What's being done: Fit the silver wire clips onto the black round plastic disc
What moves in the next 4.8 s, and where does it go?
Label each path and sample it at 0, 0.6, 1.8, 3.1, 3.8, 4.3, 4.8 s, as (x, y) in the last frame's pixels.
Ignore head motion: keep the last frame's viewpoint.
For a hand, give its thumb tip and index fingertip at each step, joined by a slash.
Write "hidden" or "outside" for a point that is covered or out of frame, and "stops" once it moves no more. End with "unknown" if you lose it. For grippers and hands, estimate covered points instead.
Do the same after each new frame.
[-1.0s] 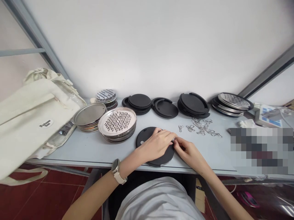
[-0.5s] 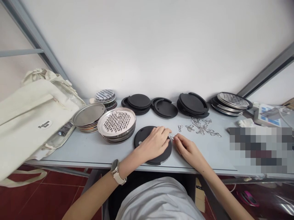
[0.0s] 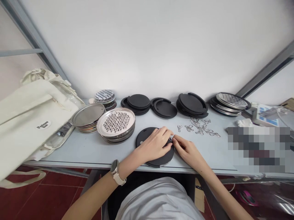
left hand: (172, 143)/(175, 138) (172, 144)/(174, 141) (172, 143)/(175, 141) (172, 143)/(174, 142) (172, 143)/(175, 142) (171, 143)/(175, 141) (167, 139)/(173, 139)
right hand: (173, 141)/(174, 147) (174, 142)/(180, 150) (173, 142)/(177, 150) (173, 141)/(180, 149) stops

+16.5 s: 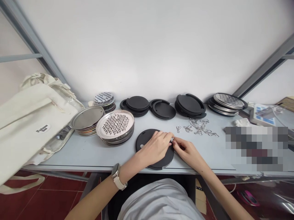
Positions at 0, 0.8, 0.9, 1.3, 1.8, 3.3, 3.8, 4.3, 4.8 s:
left hand: (170, 143)/(175, 141) (168, 143)/(175, 143) (169, 142)/(175, 142) (171, 143)/(175, 141) (169, 142)/(173, 140) (168, 141)/(174, 132) stops

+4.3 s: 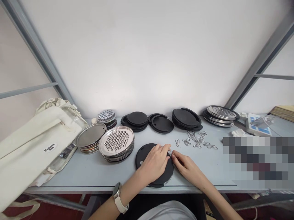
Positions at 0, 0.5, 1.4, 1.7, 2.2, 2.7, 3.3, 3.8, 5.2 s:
left hand: (168, 156)/(173, 148) (168, 157)/(173, 147) (168, 157)/(172, 147) (168, 157)/(173, 148) (168, 157)/(173, 149) (168, 157)/(173, 150) (168, 156)/(173, 148) (168, 158)/(174, 155) (168, 157)/(173, 154)
right hand: (172, 155)/(176, 164) (171, 155)/(176, 164) (171, 155)/(176, 164) (171, 155)/(176, 164) (171, 156)/(176, 164) (171, 155)/(175, 164) (171, 155)/(176, 164) (172, 155)/(170, 162) (171, 155)/(172, 163)

